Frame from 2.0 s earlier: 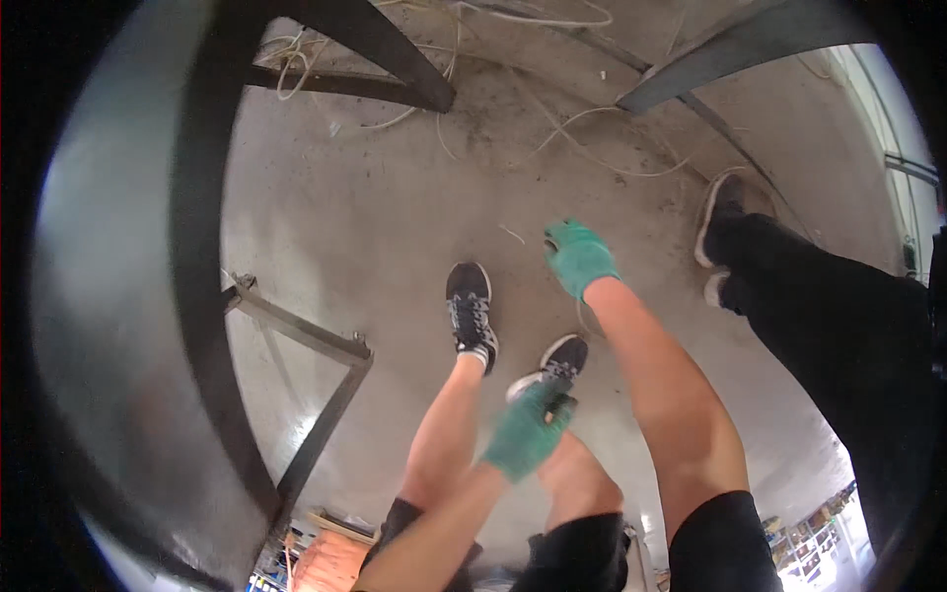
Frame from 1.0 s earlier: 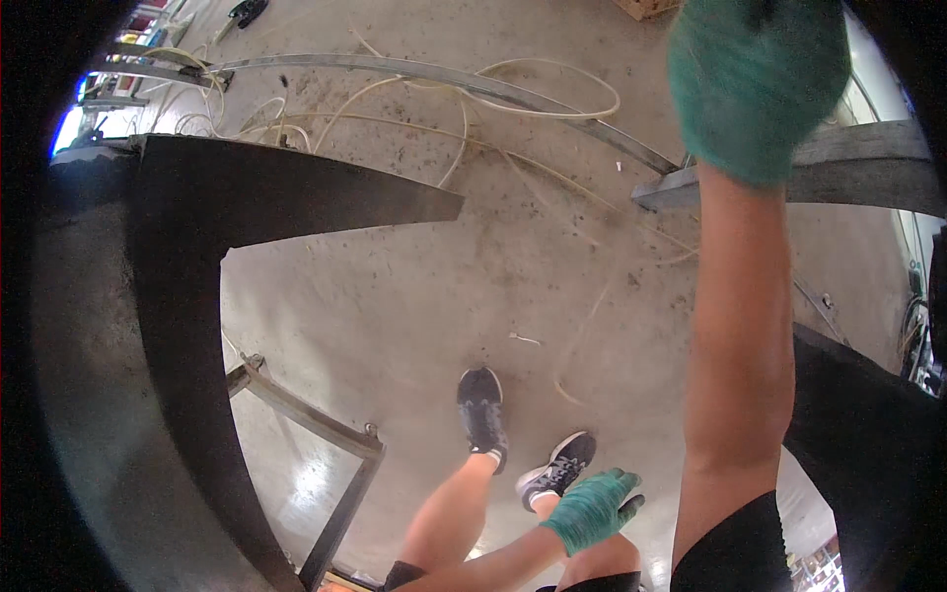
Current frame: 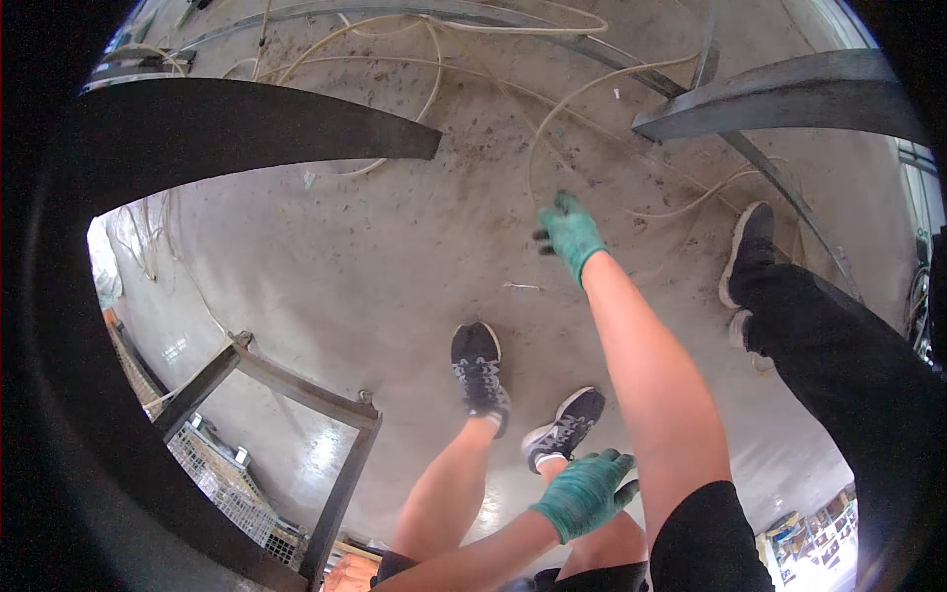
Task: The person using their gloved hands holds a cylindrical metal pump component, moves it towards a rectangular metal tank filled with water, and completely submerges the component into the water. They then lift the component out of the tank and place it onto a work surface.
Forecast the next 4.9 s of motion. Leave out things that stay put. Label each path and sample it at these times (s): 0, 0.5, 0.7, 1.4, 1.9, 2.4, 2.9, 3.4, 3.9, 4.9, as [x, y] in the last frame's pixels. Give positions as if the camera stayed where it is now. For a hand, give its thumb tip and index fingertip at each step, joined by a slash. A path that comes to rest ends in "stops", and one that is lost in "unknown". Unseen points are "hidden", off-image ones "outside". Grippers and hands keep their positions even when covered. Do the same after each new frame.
beige air hose: [536, 155] [649, 130] [627, 165] [450, 69] [454, 54] [546, 35] [525, 61] [497, 74] [114, 203] [114, 203]
rectangular metal water tank: [74, 266] [74, 266] [74, 266] [74, 266] [74, 266] [74, 266] [74, 266] [74, 266] [74, 266] [113, 426]
left hand: [628, 491]/[623, 471] [629, 480]/[623, 461] [635, 475]/[631, 451] [488, 416]/[477, 381] [463, 439]/[455, 388] [482, 457]/[474, 408] [505, 475]/[499, 414] [541, 475]/[539, 425] [581, 437]/[570, 425] outside/[302, 582]
right hand: [538, 211]/[550, 198] [622, 146]/[641, 143] [616, 196]/[636, 173] [440, 111]/[437, 102] [445, 105]/[437, 100] [518, 53]/[521, 54] [521, 62]/[522, 59] [476, 105]/[471, 92] [488, 240]/[481, 233] unknown

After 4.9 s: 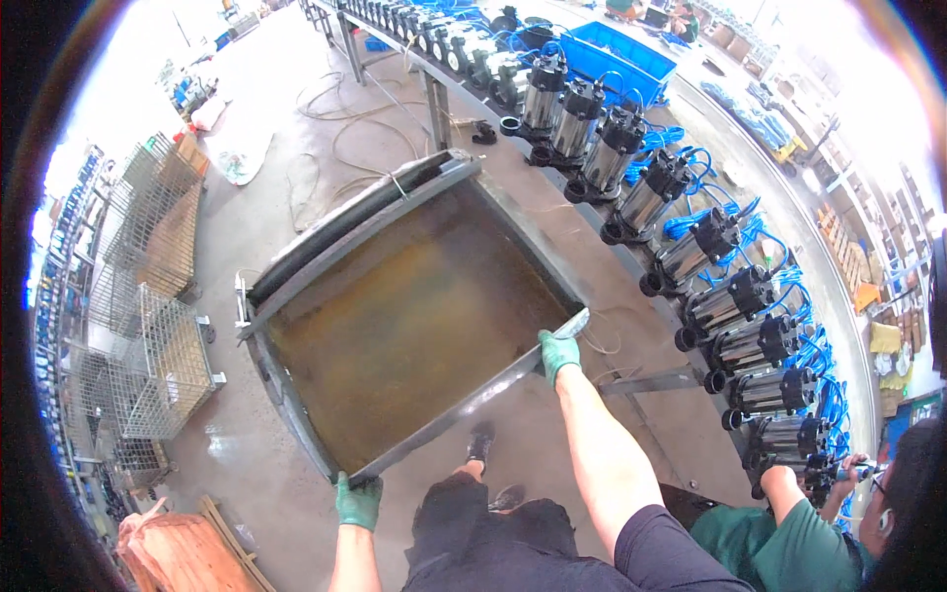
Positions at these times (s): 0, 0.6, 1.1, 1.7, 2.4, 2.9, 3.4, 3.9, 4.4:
rectangular metal water tank: [407, 318] [429, 331] [451, 357] [442, 370] [545, 309] stops
left hand: [340, 468]/[354, 462] [348, 479]/[362, 480] [378, 506]/[396, 499] [384, 537]/[402, 532] [259, 547]/[263, 547] [157, 428]/[166, 422] [134, 351]/[142, 352] [127, 294]/[133, 296] [118, 281]/[128, 282]
right hand: [544, 332]/[548, 339] [556, 361]/[558, 363] [588, 378]/[589, 382] [605, 417]/[596, 414] [434, 578]/[443, 582] [146, 402]/[152, 402] [128, 334]/[123, 338] [114, 295]/[116, 298] [116, 285]/[121, 281]

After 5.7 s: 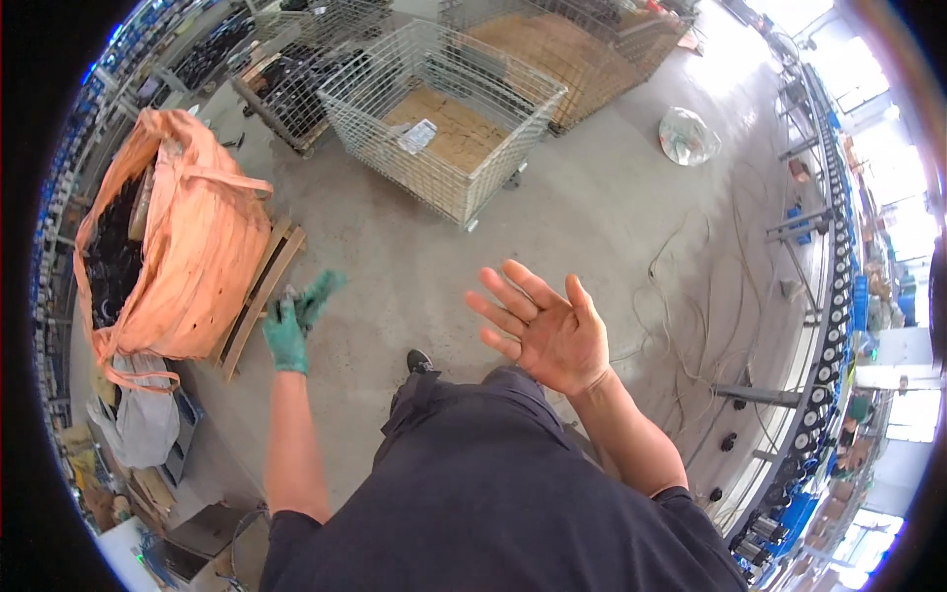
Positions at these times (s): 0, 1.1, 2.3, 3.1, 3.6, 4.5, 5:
left hand: [286, 293]/[297, 300] [344, 446]/[350, 451] [335, 430]/[340, 435] [393, 297]/[391, 304] [460, 211]/[454, 216] [586, 155]/[578, 157] [729, 220]/[721, 222]
right hand: [573, 276]/[510, 263] [394, 153]/[390, 143] [436, 282]/[431, 258] [763, 316]/[766, 296] [781, 188]/[781, 180] [817, 214]/[819, 218] [746, 336]/[746, 329]

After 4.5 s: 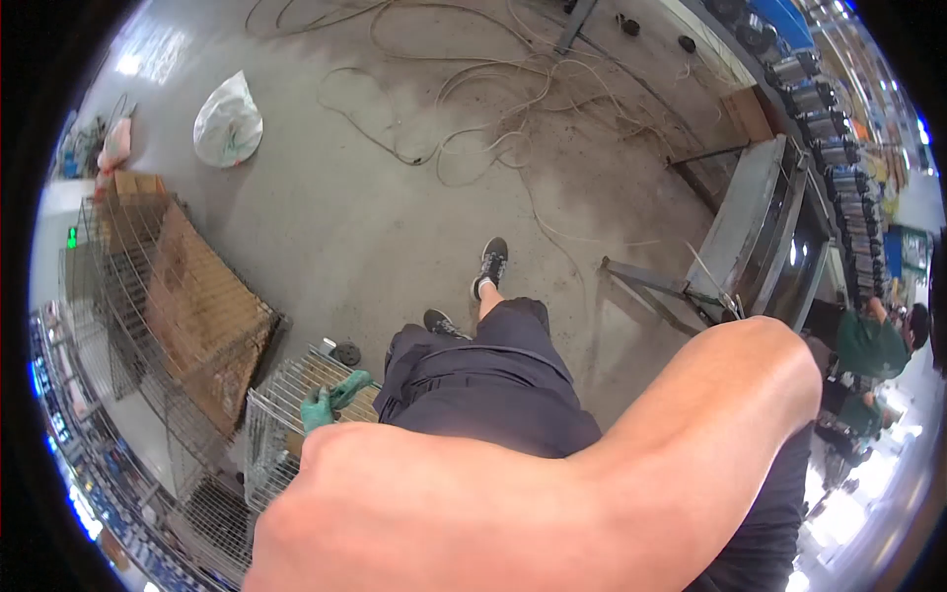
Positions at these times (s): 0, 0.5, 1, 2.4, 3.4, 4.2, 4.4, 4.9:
left hand: [325, 385]/[328, 384] [346, 199]/[352, 207] [586, 18]/[590, 36] [806, 183]/[817, 193] [826, 168]/[829, 173] [846, 157]/[838, 174] [852, 169]/[849, 191] [852, 182]/[855, 184]
right hand: [427, 578]/[429, 563] [588, 218]/[568, 199] [664, 69]/[645, 58] [832, 197]/[814, 177] [865, 186]/[851, 161] [886, 190]/[882, 142] [899, 192]/[900, 149] [871, 215]/[876, 223]

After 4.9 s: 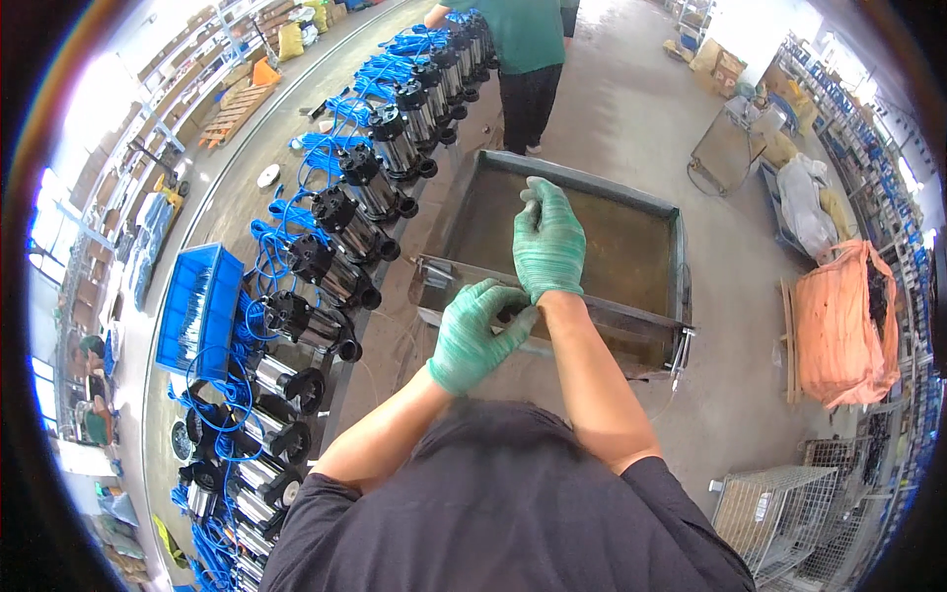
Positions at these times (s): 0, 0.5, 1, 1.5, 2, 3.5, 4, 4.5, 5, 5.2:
steel pump with blue cable: [308, 323] [308, 323] [308, 323] [301, 327] [453, 335] [515, 318] [502, 314] stops
thin metal nozzle tube: hidden hidden hidden hidden hidden [682, 353] [680, 351] [594, 337] [582, 335] [591, 331]
left hand: [523, 312]/[522, 301] [559, 327]/[554, 315] [524, 341]/[520, 328] [245, 296]/[269, 296] [383, 301]/[404, 305] [484, 325]/[464, 303] [475, 320]/[459, 298] stops
right hand: [525, 206]/[529, 184] [564, 248]/[563, 227] [602, 267]/[538, 271] [605, 319]/[555, 328] [488, 353]/[485, 328] [660, 390]/[677, 393] [662, 363]/[666, 366] [604, 347]/[599, 344] [585, 339]/[581, 339] [587, 339]/[580, 338]

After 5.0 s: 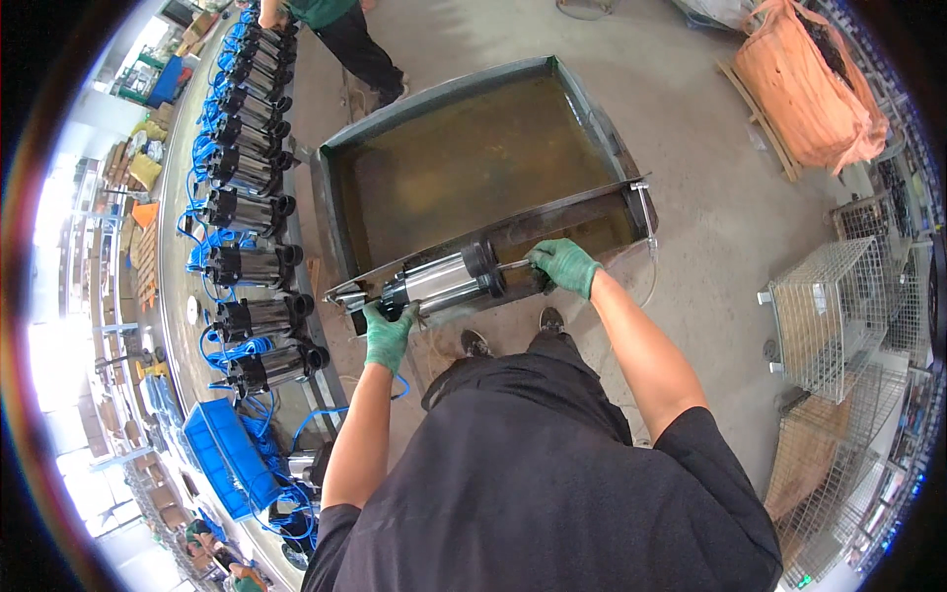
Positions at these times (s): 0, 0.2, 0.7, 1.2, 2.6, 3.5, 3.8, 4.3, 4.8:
thin metal nozzle tube: [516, 265] [518, 261] [513, 262] [515, 263] [526, 260] [533, 257] [537, 254] [527, 259] [525, 261]
left hand: [414, 305]/[388, 297] [414, 306]/[387, 298] [419, 306]/[389, 298] [417, 306]/[388, 296] [427, 299]/[410, 300] [438, 305]/[408, 297] [431, 299]/[411, 298] [424, 305]/[395, 296] [417, 306]/[388, 302]
right hand: [528, 260]/[527, 260] [526, 264]/[521, 264] [521, 251]/[531, 270] [526, 260]/[520, 257] [529, 250]/[535, 265] [532, 255]/[530, 244] [533, 255]/[535, 251] [538, 267]/[526, 242] [635, 234]/[646, 232]

